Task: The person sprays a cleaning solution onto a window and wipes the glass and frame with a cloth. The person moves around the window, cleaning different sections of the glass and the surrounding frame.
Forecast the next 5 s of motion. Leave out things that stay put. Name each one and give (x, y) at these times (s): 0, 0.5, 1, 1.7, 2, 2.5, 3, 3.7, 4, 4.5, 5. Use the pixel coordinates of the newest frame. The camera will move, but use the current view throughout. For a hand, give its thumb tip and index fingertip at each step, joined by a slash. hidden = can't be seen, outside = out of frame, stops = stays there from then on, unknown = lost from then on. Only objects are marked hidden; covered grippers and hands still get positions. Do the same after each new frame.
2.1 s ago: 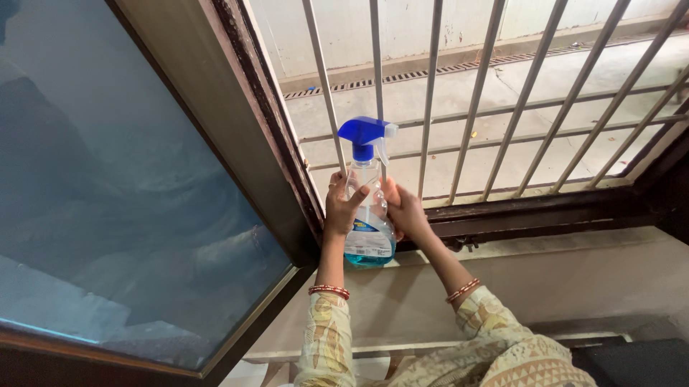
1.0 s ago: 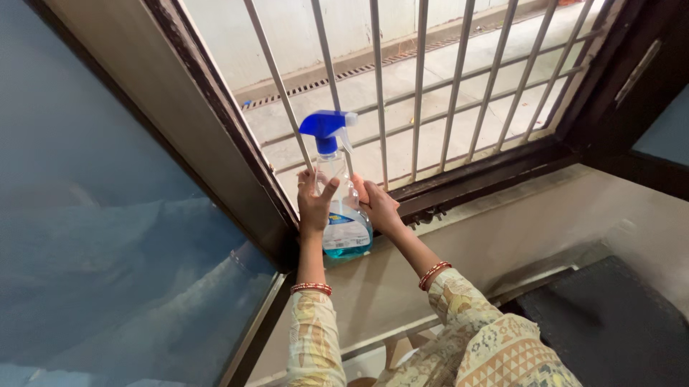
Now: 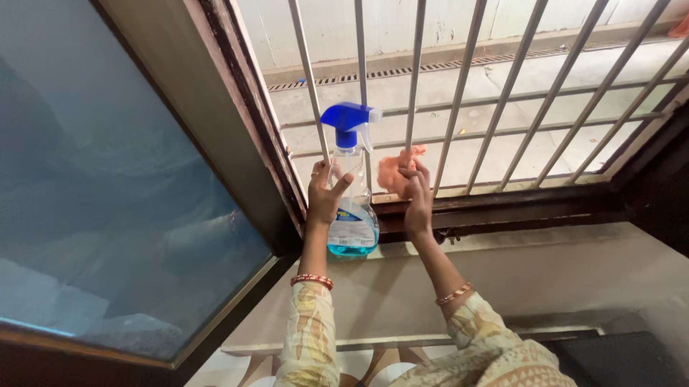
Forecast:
clear spray bottle with blue trigger: (350, 186) (347, 190) (345, 190) (344, 191) (341, 197) (392, 190) (407, 179) (394, 185) (393, 183) (402, 188) (411, 187)
orange cloth: (398, 172) (389, 189) (388, 180) (390, 191) (429, 167) (414, 167) (418, 171) (409, 175) (407, 174) (430, 186) (467, 151)
left hand: (353, 177)/(345, 163) (351, 179)/(345, 170) (349, 181)/(341, 168) (345, 182)/(337, 168) (341, 194)/(329, 180) (397, 179)/(383, 157) (411, 172)/(407, 154) (400, 173)/(399, 165) (399, 174)/(399, 166) (408, 178)/(402, 170) (418, 177)/(406, 161)
right hand: (402, 181)/(399, 168) (389, 191)/(402, 174) (390, 185)/(401, 176) (398, 198)/(405, 187) (437, 171)/(440, 166) (412, 171)/(411, 165) (423, 178)/(424, 172) (408, 184)/(417, 170) (411, 180)/(418, 166) (424, 203)/(434, 174) (458, 161)/(478, 141)

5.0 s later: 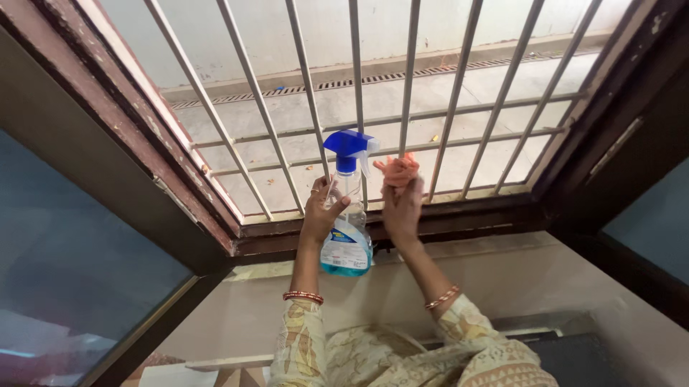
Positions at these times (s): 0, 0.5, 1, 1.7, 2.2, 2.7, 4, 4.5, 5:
clear spray bottle with blue trigger: (347, 207) (344, 210) (343, 209) (337, 213) (336, 209) (336, 211) (332, 209) (351, 211) (366, 207)
orange cloth: (398, 171) (390, 175) (387, 197) (383, 193) (380, 200) (381, 202) (375, 200) (392, 189) (438, 195)
left hand: (352, 198)/(342, 180) (348, 202)/(338, 182) (347, 203)/(337, 185) (341, 201)/(330, 182) (340, 202)/(331, 186) (339, 203)/(332, 185) (332, 200)/(330, 193) (350, 199)/(344, 192) (370, 197)/(358, 191)
right hand: (390, 181)/(408, 161) (393, 179)/(398, 160) (388, 198)/(394, 186) (387, 188)/(388, 177) (384, 199)/(385, 187) (383, 200)/(387, 188) (379, 200)/(384, 188) (396, 193)/(402, 179) (442, 188)/(437, 182)

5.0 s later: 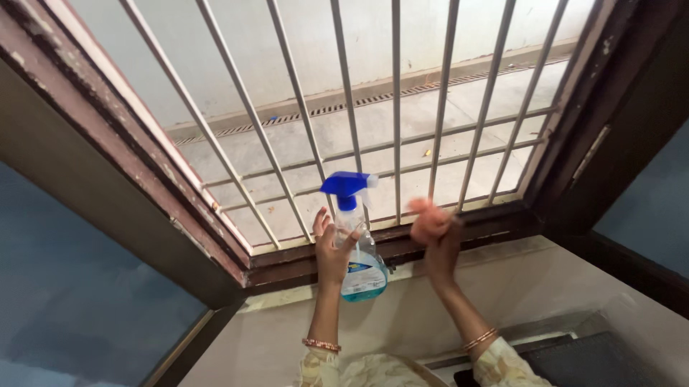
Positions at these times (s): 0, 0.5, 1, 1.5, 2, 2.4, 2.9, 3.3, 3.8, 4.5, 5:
clear spray bottle with blue trigger: (356, 239) (396, 206) (408, 200) (410, 200) (409, 199) (407, 200) (402, 202) stops
orange cloth: (428, 220) (421, 190) (425, 181) (447, 197) (458, 171) (460, 170) (451, 188) (446, 193) (448, 171) (447, 191) (498, 159)
left hand: (360, 229)/(347, 223) (395, 196)/(386, 177) (405, 193)/(401, 175) (408, 191)/(405, 182) (408, 192)/(403, 183) (406, 191)/(400, 180) (401, 193)/(393, 180) (399, 194)/(391, 180) (399, 194)/(391, 182) (395, 195)/(385, 178) (397, 195)/(386, 179)
right hand: (431, 213)/(426, 206) (412, 193)/(428, 182) (422, 188)/(427, 176) (446, 198)/(447, 188) (455, 176)/(460, 170) (456, 176)/(471, 157) (448, 188)/(452, 178) (440, 197)/(443, 180) (445, 175)/(447, 161) (441, 191)/(443, 175) (495, 159)/(497, 159)

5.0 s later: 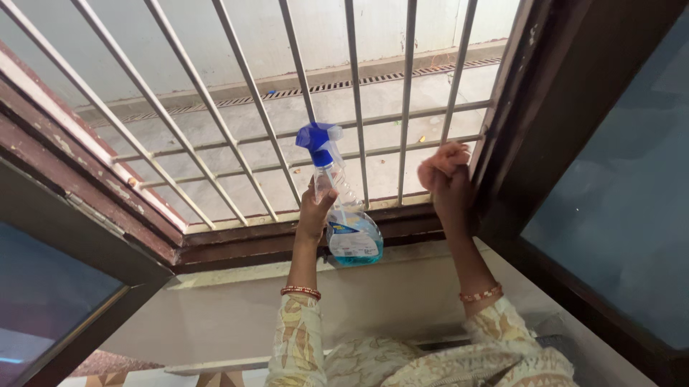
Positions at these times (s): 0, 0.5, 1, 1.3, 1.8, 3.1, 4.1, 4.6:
orange cloth: (444, 163) (432, 185) (424, 189) (433, 164) (431, 193) (393, 158) (384, 124) (379, 204)
right hand: (440, 163)/(443, 163) (426, 181)/(432, 181) (416, 186)/(422, 184) (427, 167)/(428, 171) (433, 192)/(440, 173) (383, 182)/(376, 163) (386, 154)/(379, 131) (375, 220)/(371, 208)

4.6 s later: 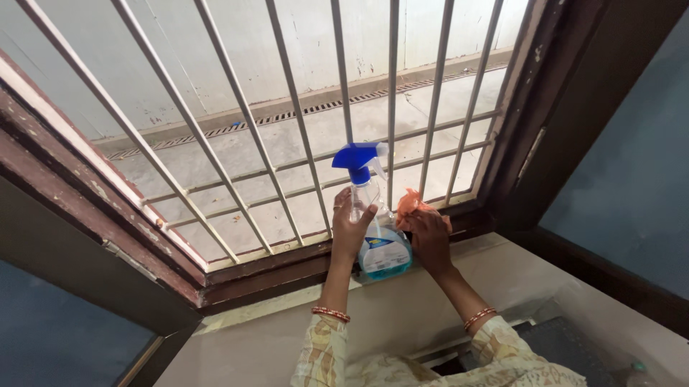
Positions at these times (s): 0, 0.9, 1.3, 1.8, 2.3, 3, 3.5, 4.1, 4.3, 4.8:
clear spray bottle with blue trigger: (372, 215) (318, 201) (319, 201) (324, 199) (325, 194) (343, 186) (356, 179) (350, 194) (344, 192) (323, 189)
orange cloth: (417, 212) (362, 234) (357, 190) (368, 235) (438, 221) (339, 268) (243, 283) (253, 284) (283, 270) (346, 265)
left hand: (376, 209)/(365, 194) (334, 197)/(305, 196) (331, 200)/(306, 199) (335, 197)/(308, 198) (339, 192)/(310, 197) (357, 193)/(331, 169) (370, 191)/(347, 176) (361, 199)/(336, 183) (356, 194)/(328, 192) (336, 186)/(309, 192)
right hand: (415, 228)/(409, 217) (360, 256)/(350, 239) (359, 215)/(351, 194) (361, 251)/(353, 240) (432, 231)/(429, 225) (307, 286)/(305, 270) (244, 315)/(229, 295) (246, 317)/(238, 297) (281, 309)/(273, 291) (340, 287)/(323, 271)

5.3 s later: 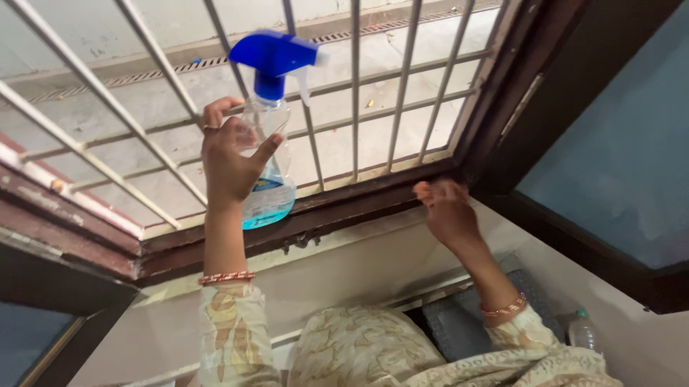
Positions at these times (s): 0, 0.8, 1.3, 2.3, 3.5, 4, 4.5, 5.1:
clear spray bottle with blue trigger: (267, 140) (321, 126) stops
orange cloth: (428, 190) (365, 191) (421, 179) (401, 173) (469, 168) (463, 176) (445, 162) (410, 164)
left hand: (284, 134)/(252, 137) (338, 128)/(307, 126) (334, 126)/(304, 127) stops
right hand: (428, 197)/(426, 183) (359, 215)/(351, 196) (423, 185)/(415, 172) (404, 181)/(400, 163) (465, 175)/(463, 166) (474, 187)/(474, 170) (438, 174)/(439, 162) (400, 171)/(399, 170)

